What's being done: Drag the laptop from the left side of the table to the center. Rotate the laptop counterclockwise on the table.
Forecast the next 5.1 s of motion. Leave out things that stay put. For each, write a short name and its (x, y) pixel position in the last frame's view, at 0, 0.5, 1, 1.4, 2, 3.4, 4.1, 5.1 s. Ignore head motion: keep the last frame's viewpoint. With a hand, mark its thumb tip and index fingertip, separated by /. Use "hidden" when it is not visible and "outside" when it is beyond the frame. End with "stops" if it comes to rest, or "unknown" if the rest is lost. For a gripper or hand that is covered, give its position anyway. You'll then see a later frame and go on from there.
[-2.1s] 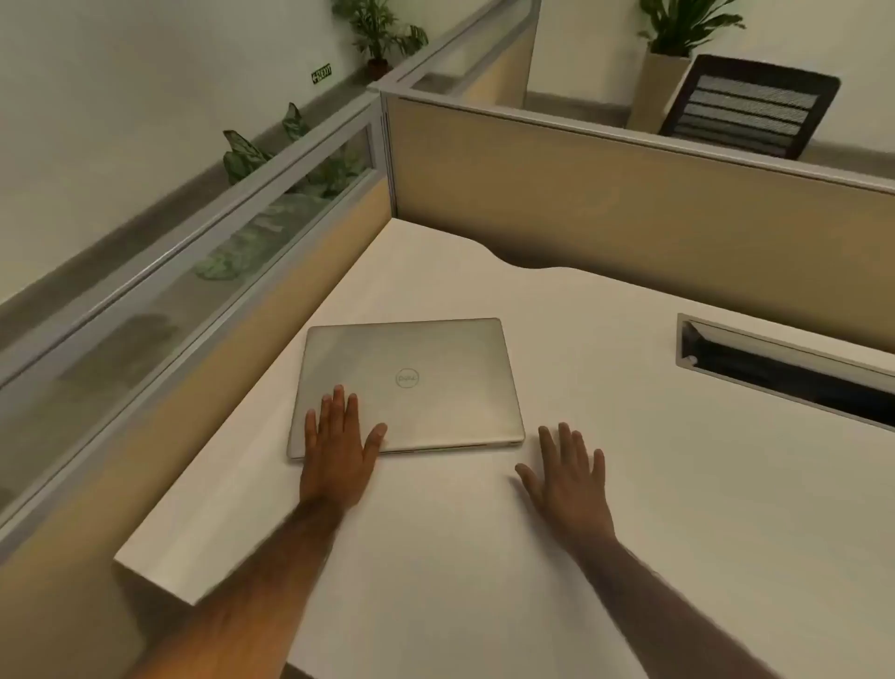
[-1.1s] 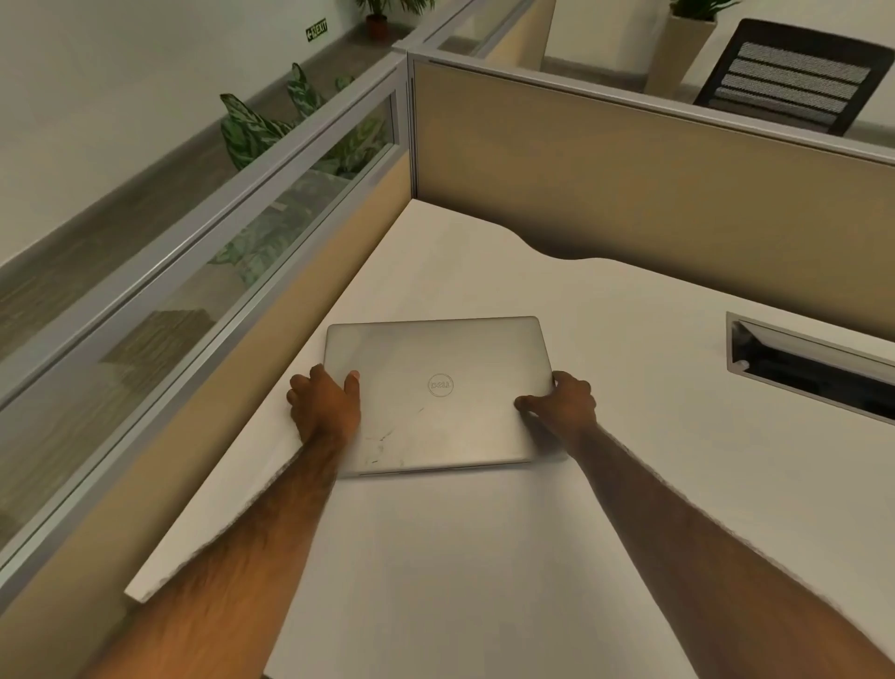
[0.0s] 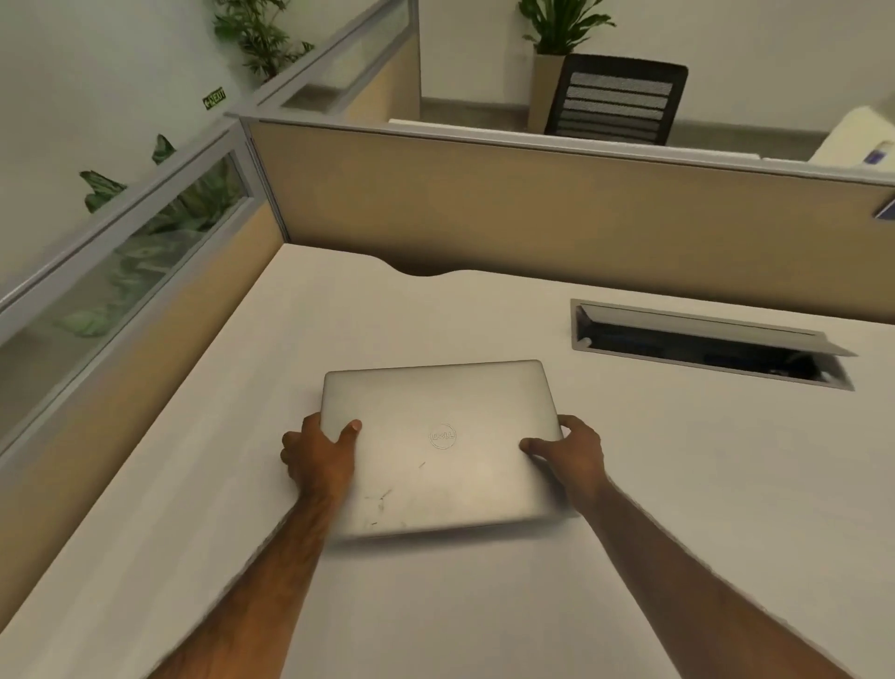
silver Dell laptop: (443, 440) (593, 485) (614, 494) (613, 490) (614, 490) (588, 484) (595, 487) (591, 491)
left hand: (357, 423)/(320, 422) (499, 461)/(458, 454) (520, 462)/(478, 454) (519, 460)/(481, 449) (521, 461)/(481, 445) (510, 527)/(466, 528) (553, 455)/(522, 422) (555, 445)/(535, 417)
right hand: (522, 444)/(546, 423) (681, 498)/(700, 476) (702, 513)/(722, 495) (700, 514)/(721, 497) (698, 504)/(723, 498) (640, 431)/(660, 420) (656, 528)/(677, 546) (624, 549)/(654, 538)

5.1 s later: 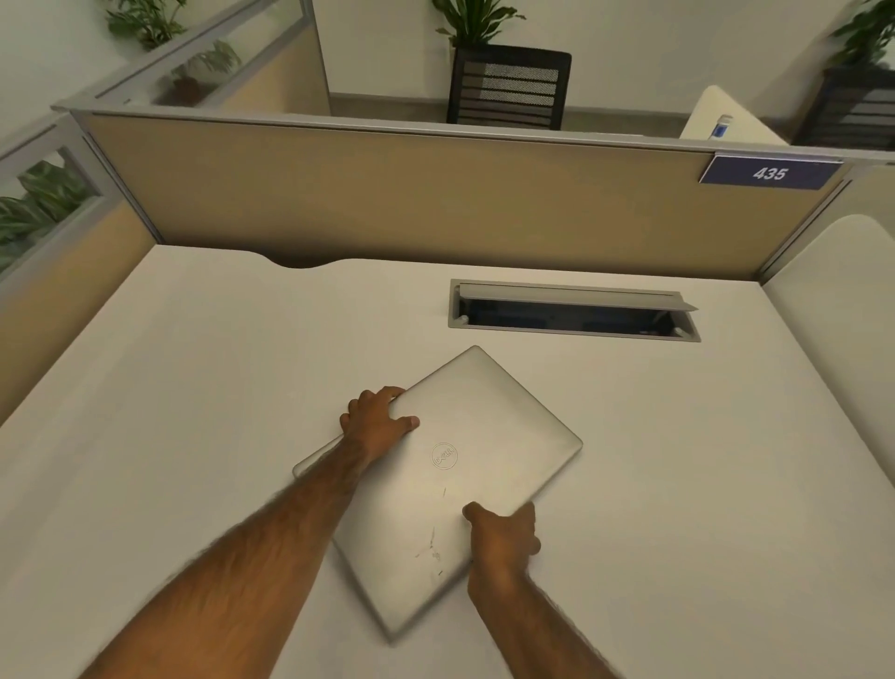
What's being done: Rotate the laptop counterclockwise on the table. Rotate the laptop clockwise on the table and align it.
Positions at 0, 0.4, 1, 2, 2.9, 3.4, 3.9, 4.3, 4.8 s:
silver Dell laptop: (443, 459) (445, 448) (445, 439) (451, 446) (449, 443) (442, 445) stops
left hand: (417, 420)/(402, 395) (405, 418)/(386, 392) (396, 448)/(364, 425) (400, 448)/(369, 432) (407, 483)/(376, 461) (420, 507)/(387, 491) (420, 513)/(392, 496) (387, 502)/(357, 482) (359, 407)/(336, 394)
right hand: (471, 509)/(507, 496) (481, 482)/(516, 463) (494, 451)/(510, 415) (486, 442)/(519, 447) (474, 396)/(491, 385) (449, 388)/(460, 378) (443, 386)/(453, 374) (469, 379)/(477, 367) (542, 480)/(570, 491)

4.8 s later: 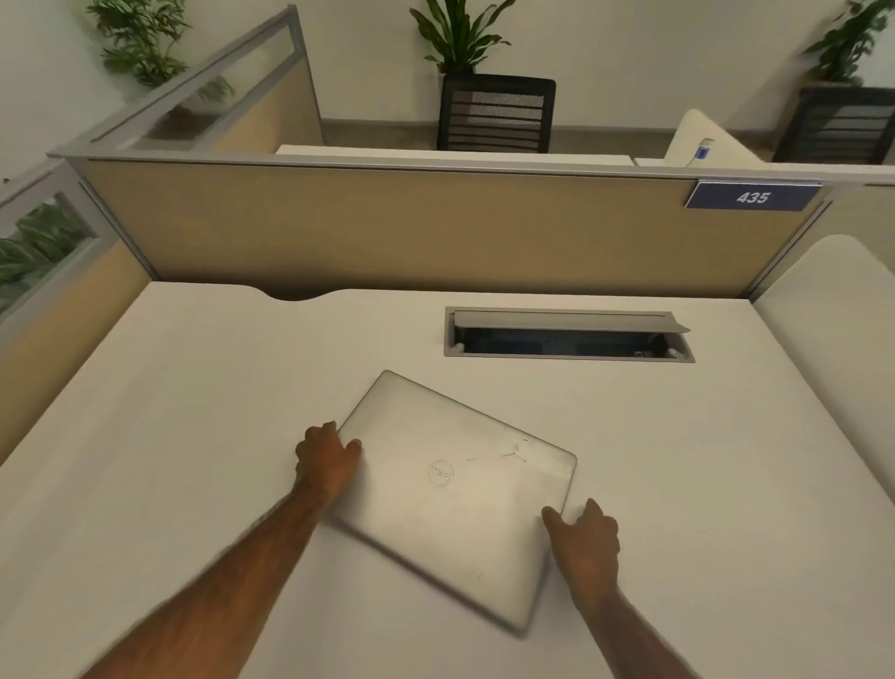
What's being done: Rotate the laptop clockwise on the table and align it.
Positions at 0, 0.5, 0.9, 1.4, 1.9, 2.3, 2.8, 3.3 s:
silver Dell laptop: (441, 476) (441, 478) (445, 472) (454, 463) (452, 469) stops
left hand: (356, 443)/(333, 430) (364, 428)/(346, 418) (362, 434)/(348, 425) (360, 452)/(340, 446) (361, 458)/(340, 449) (361, 464)/(336, 454) (367, 478)/(334, 459) (416, 520)/(390, 469)
right hand: (543, 513)/(572, 522) (520, 522)/(548, 525) (531, 504)/(559, 492) (530, 459)/(554, 452) (533, 469)/(550, 465) (533, 469)/(551, 460) (538, 471)/(560, 467) (482, 523)/(501, 490)

